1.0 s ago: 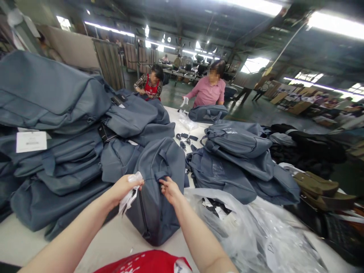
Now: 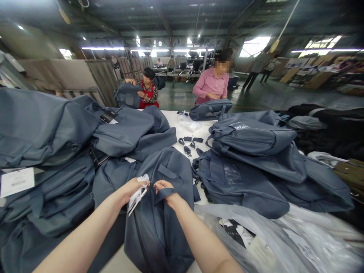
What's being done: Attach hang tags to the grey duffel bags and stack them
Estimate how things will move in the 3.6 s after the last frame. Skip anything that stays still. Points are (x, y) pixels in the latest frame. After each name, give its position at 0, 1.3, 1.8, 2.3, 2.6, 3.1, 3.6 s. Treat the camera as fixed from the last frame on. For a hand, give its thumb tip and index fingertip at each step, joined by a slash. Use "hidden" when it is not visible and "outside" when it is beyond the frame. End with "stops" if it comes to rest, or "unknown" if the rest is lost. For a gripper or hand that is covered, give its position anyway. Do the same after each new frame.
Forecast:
grey duffel bag: (161, 210) (160, 214) (161, 218) (161, 222) (159, 224) (159, 212) (158, 211)
black and white hang tag bunch: hidden (140, 216) (152, 220) (164, 225) (167, 213) (169, 212) outside
crumpled white cloth: hidden (135, 209) (137, 222) (140, 237) (135, 234) (124, 218) (110, 247)
right hand: (156, 184)/(155, 186) (165, 200)/(168, 209) outside/(147, 234) (177, 216)/(169, 217) (167, 216)/(170, 209) (171, 216)/(173, 215) (195, 221)/(197, 219)

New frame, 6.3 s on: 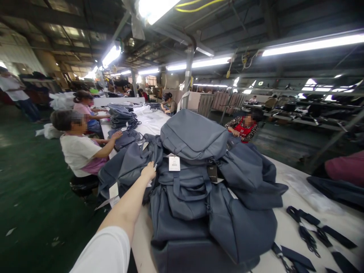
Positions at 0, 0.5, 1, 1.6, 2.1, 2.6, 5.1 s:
grey duffel bag: (136, 161) (138, 163) (138, 163) (133, 162) (141, 149) (141, 154) hidden
crumpled white cloth: (155, 166) (180, 241) (152, 267) (113, 179) (122, 152) (114, 155) hidden
left hand: (158, 170)/(155, 162) (183, 221)/(185, 221) (160, 235)/(159, 242) (115, 173)/(116, 174) (121, 143)/(125, 149) (114, 145)/(116, 150) unknown

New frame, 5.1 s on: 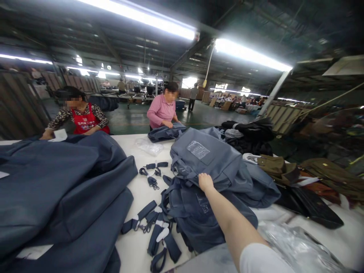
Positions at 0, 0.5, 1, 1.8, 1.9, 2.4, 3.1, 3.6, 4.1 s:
grey duffel bag: (206, 157) (205, 182) hidden hidden hidden hidden hidden hidden hidden
right hand: (201, 177)/(200, 177) (217, 159)/(217, 159) unknown

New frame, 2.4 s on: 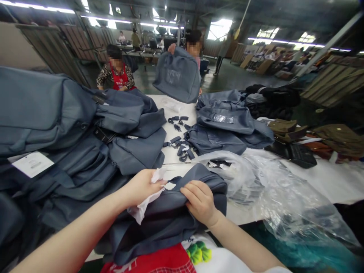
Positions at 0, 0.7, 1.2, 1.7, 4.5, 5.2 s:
crumpled white cloth: (148, 199) (91, 221) (102, 212) (120, 204) (137, 197) (118, 222)
grey duffel bag: (168, 212) (165, 200) (158, 191) (158, 191) (168, 172) (163, 202)
folded grey shoulder strap: hidden hidden hidden hidden (175, 148) (147, 197)
left hand: (166, 182)/(160, 188) (106, 211)/(103, 212) (106, 182)/(119, 184) (119, 181)/(122, 182) (138, 196)/(143, 205) (123, 209)/(129, 206)
right hand: (189, 196)/(179, 190) (190, 177)/(183, 175) (120, 210)/(118, 180) (125, 185)/(129, 192) (170, 143)/(169, 149) (155, 199)/(156, 201)

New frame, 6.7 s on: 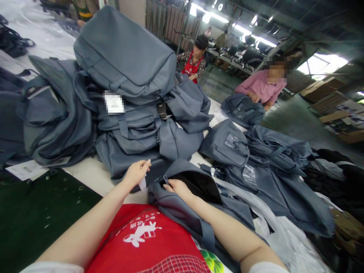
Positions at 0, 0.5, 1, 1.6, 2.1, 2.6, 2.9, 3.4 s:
crumpled white cloth: (143, 179) (147, 190) (147, 188) (166, 184) (190, 200) (212, 214) (211, 200) (149, 171)
grey duffel bag: (199, 206) (195, 204) (197, 206) (210, 221) (223, 221) (218, 215) (213, 208) (201, 197)
left hand: (153, 166)/(152, 173) (159, 179)/(156, 183) (155, 186)/(154, 188) (178, 184)/(176, 185) (234, 211)/(230, 202) (236, 218)/(227, 212) (226, 194)/(228, 192) (161, 162)/(158, 159)
right hand: (164, 187)/(165, 191) (160, 182)/(161, 188) (159, 188)/(158, 190) (180, 218)/(179, 211) (215, 227)/(208, 223) (251, 232)/(251, 218) (229, 215)/(234, 208) (235, 181)/(235, 183)

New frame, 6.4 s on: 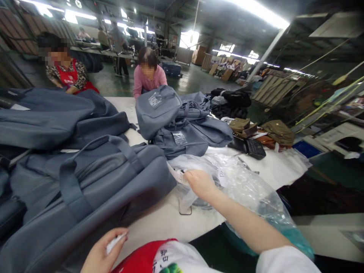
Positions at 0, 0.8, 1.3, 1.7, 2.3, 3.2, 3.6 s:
crumpled white cloth: (115, 243) (137, 243) (122, 250) (109, 256) (83, 267) hidden hidden
white barcode hang tag: (180, 177) (155, 228) (142, 241) (133, 247) (108, 240) (114, 232) (120, 235)
left hand: (129, 234)/(130, 232) (138, 237)/(146, 213) (139, 246)/(134, 261) (131, 247)/(132, 259) (104, 239)/(119, 232) (110, 233)/(119, 227) (118, 235)/(122, 236)
right hand: (187, 178)/(185, 180) (152, 212)/(150, 207) (153, 194)/(146, 183) (152, 196)/(156, 176) (143, 221)/(133, 198) (143, 204)/(131, 201) (151, 193)/(136, 200)

